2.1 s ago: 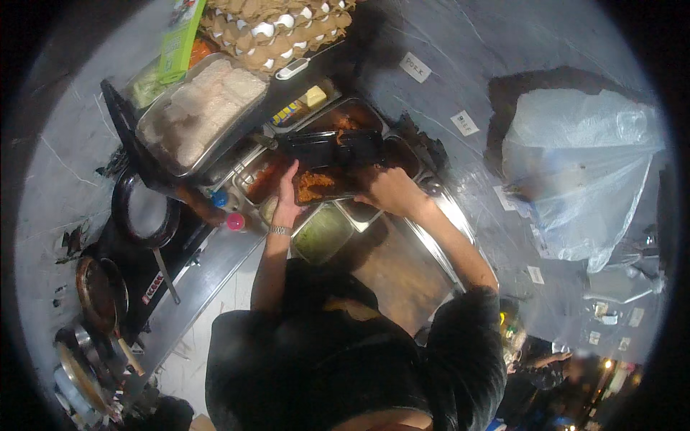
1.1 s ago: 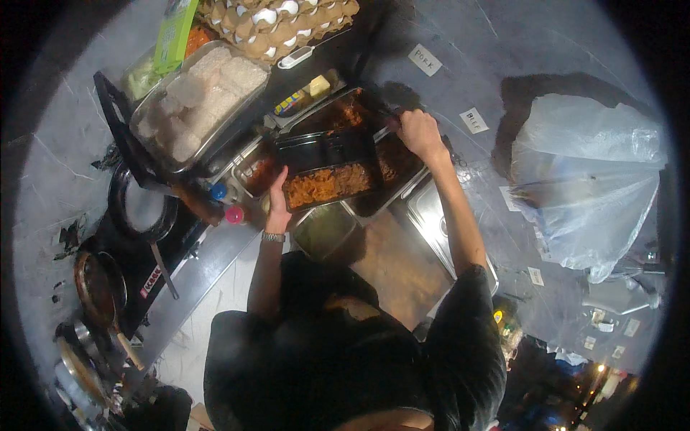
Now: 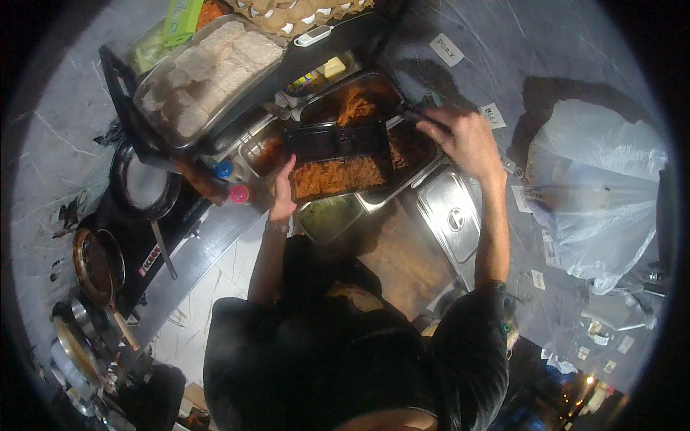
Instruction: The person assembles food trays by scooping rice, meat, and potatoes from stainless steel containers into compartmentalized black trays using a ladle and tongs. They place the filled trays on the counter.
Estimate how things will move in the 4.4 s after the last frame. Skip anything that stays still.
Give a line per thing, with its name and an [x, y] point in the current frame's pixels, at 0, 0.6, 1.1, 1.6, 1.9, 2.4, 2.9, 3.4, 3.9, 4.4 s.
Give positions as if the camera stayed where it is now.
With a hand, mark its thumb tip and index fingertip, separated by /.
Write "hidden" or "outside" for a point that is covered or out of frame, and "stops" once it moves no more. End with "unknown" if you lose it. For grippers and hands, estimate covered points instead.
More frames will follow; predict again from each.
black compartment food tray: [339, 161] [339, 163] [342, 158] [343, 161] [338, 161] [352, 163] [351, 164] [365, 175] [393, 256] [409, 278]
black-tipped metal tongs: [415, 114] [376, 187] [386, 188] [355, 193] [351, 204] [391, 199] [375, 204] [388, 216] [399, 304] [408, 331]
left hand: [289, 156]/[305, 157] [285, 163]/[301, 159] [287, 157]/[307, 155] [288, 158]/[305, 156] [286, 164]/[305, 161] [296, 167]/[314, 163] [297, 166]/[316, 165] [317, 163]/[335, 165] [381, 220]/[385, 227] [416, 245]/[424, 233]
right hand: [421, 127]/[428, 115] [371, 199]/[383, 193] [391, 210]/[397, 198] [358, 207]/[367, 195] [355, 217]/[361, 202] [386, 213]/[394, 204] [372, 221]/[383, 211] [384, 227]/[392, 221] [400, 312]/[403, 309] [403, 343]/[399, 341]

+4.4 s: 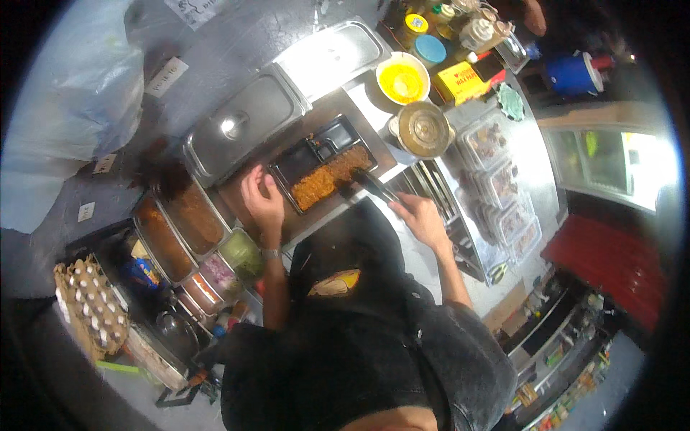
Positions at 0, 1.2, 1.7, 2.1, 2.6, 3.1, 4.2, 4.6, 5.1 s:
black-tipped metal tongs: [379, 189] [363, 163] [368, 145] [364, 133] [371, 137] [367, 140] [380, 137] [379, 139] [374, 140]
steel pan lid: [239, 126] [161, 256] [159, 247] stops
steel pan lid: hidden [238, 133] [243, 126] [199, 208] [188, 219] stops
left hand: [267, 176]/[254, 166] [158, 249]/[154, 250] [244, 133]/[241, 123] [204, 209]/[200, 210] [184, 214]/[180, 214] [309, 144]/[301, 134] [307, 154]/[315, 147] [305, 152]/[309, 150] [312, 197]/[308, 183]
right hand: [390, 204]/[396, 198] [375, 177]/[378, 168] [374, 152]/[377, 154] [371, 139]/[373, 137] [377, 142]/[378, 140] [376, 146]/[379, 143] [392, 145]/[392, 139] [390, 146]/[390, 140] [386, 149]/[385, 141]

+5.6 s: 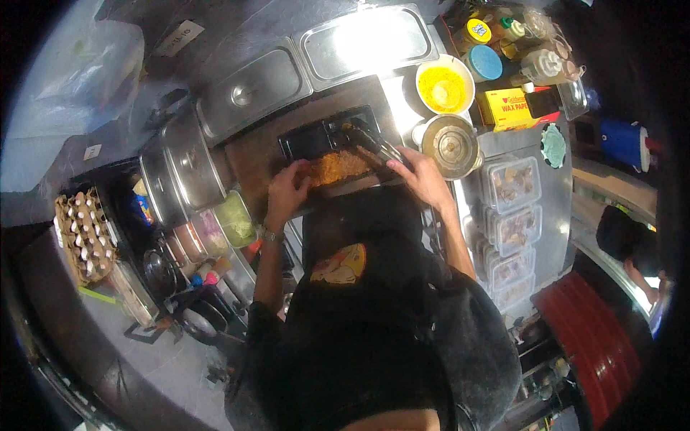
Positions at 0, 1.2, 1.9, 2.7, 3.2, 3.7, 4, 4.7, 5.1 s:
black compartment food tray: [332, 149] [336, 153] [336, 153] [336, 153] [336, 153] [336, 153] [340, 154] [314, 154] [307, 139]
black-tipped metal tongs: [385, 149] [384, 141] [403, 133] [448, 139] [363, 101] [293, 72] [285, 73] [271, 82] [261, 76]
steel pan lid: [250, 95] [250, 95] [178, 160] [189, 168] [197, 174] stops
steel pan lid: [364, 43] [364, 43] [364, 43] [371, 46] [182, 179] [176, 179] stops
left hand: [308, 182]/[305, 164] [244, 126]/[246, 112] [186, 161]/[184, 152] [364, 53]/[367, 51] [184, 184]/[184, 181] [193, 185]/[191, 182] [309, 171]/[295, 165] [284, 169]/[283, 169] [262, 156]/[258, 150]
right hand: [391, 165]/[399, 152] [385, 154]/[395, 140] [411, 150]/[417, 138] [452, 160]/[444, 151] [371, 101]/[370, 121] [302, 86]/[290, 57] [287, 79]/[276, 59] [276, 80]/[272, 67] [274, 83]/[276, 63]

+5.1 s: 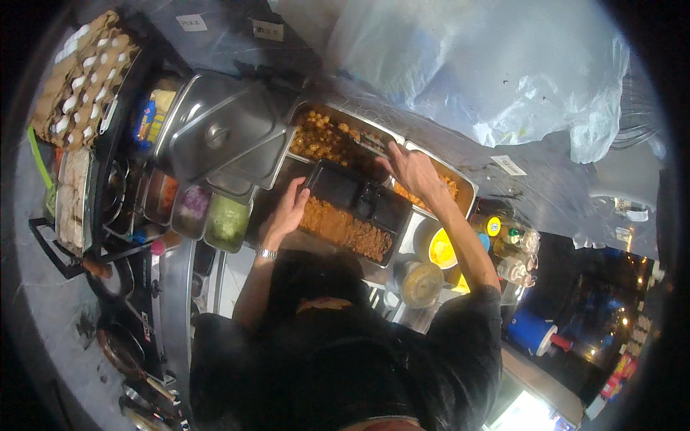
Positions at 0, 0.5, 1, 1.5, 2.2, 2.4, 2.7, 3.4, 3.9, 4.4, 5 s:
black compartment food tray: [351, 212] [348, 209] [335, 224] [336, 204] [342, 197] [346, 192] [357, 196] [350, 218] [343, 222] [347, 218] [363, 234]
black-tipped metal tongs: [374, 145] [387, 154] [346, 140] [364, 142] [374, 184] [385, 189] [393, 194] [462, 198] [458, 201] [449, 207] [435, 194]
left hand: [306, 191]/[303, 181] [301, 187]/[300, 178] [290, 207]/[288, 197] [294, 185]/[291, 175] [297, 176]/[294, 165] [298, 176]/[294, 165] [307, 180]/[304, 169] [298, 203]/[295, 193] [298, 210]/[289, 198] [306, 195]/[298, 183] [319, 209]/[316, 197]
right hand: [378, 162]/[390, 149] [385, 168]/[401, 147] [345, 144]/[363, 132] [365, 150]/[382, 136] [381, 198]/[398, 182] [395, 200]/[403, 187] [397, 202]/[407, 197] [457, 213]/[475, 208] [462, 226]/[469, 198] [451, 229]/[462, 208] [430, 202]/[431, 203]

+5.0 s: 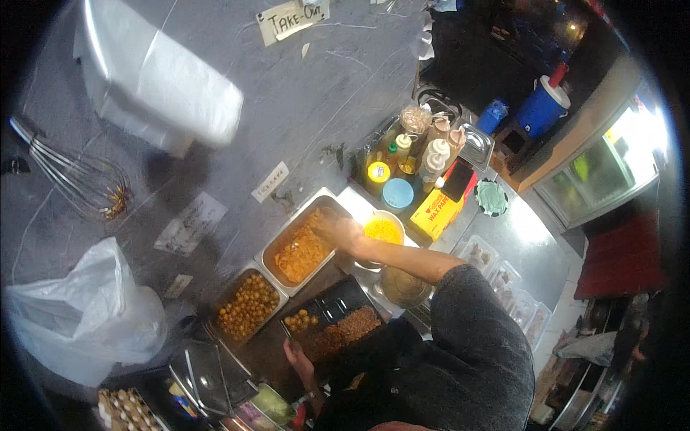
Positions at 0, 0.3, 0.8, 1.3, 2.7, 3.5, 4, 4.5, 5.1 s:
black compartment food tray: [331, 320] [332, 325] [329, 316] [333, 317] [327, 307] [324, 308] [325, 309] [328, 323] [327, 322]
black-tipped metal tongs: [327, 230] [333, 226] [343, 229] [334, 227] [315, 269] [310, 267] [324, 273] [313, 240] [304, 247]
left hand: [294, 346]/[288, 340] [294, 347]/[287, 340] [290, 340]/[284, 332] [294, 337]/[289, 332] [285, 316]/[282, 307] [280, 319]/[277, 311] [281, 324]/[278, 317] [288, 343]/[285, 336] [288, 339]/[284, 332]
right hand: [332, 238]/[336, 236] [346, 231]/[349, 231] [354, 236]/[365, 222] [345, 233]/[348, 232] [329, 256]/[317, 246] [331, 255]/[324, 238] [342, 267]/[335, 253] [321, 247]/[334, 234] [317, 247]/[323, 241]

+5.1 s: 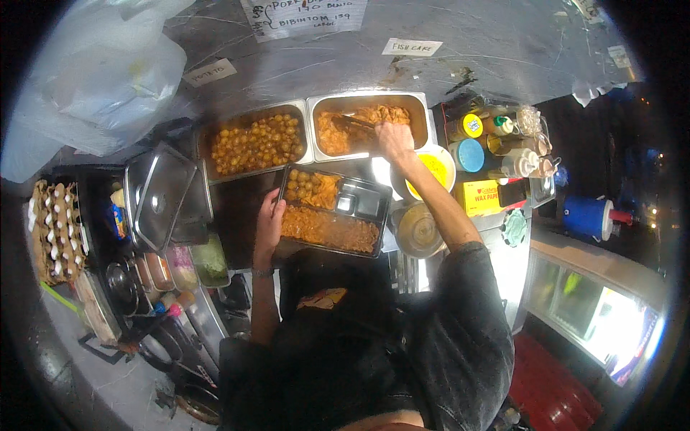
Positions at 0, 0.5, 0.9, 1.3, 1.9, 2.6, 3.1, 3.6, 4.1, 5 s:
black compartment food tray: [333, 210] [336, 201] [336, 199] [330, 196] [325, 201] [330, 200] [327, 197] [331, 194] [322, 216] [321, 222]
black-tipped metal tongs: [364, 126] [399, 145] [379, 174] [368, 166] [391, 132] [379, 171] [381, 161] [368, 181] [370, 187] [397, 190]
left hand: [283, 200]/[282, 190] [286, 187]/[286, 177] [288, 180]/[289, 170] [283, 184]/[283, 174] [280, 192]/[279, 182] [280, 189]/[280, 178] [278, 189]/[277, 179] [282, 193]/[281, 184] [274, 222]/[270, 212] [153, 203]/[150, 196]
right hand: [376, 136]/[385, 136] [420, 160]/[429, 151] [400, 188]/[408, 167] [394, 177]/[402, 162] [412, 146]/[420, 138] [402, 185]/[409, 167] [403, 175]/[412, 161] [392, 191]/[398, 175] [391, 198]/[399, 182] [413, 217]/[425, 200]

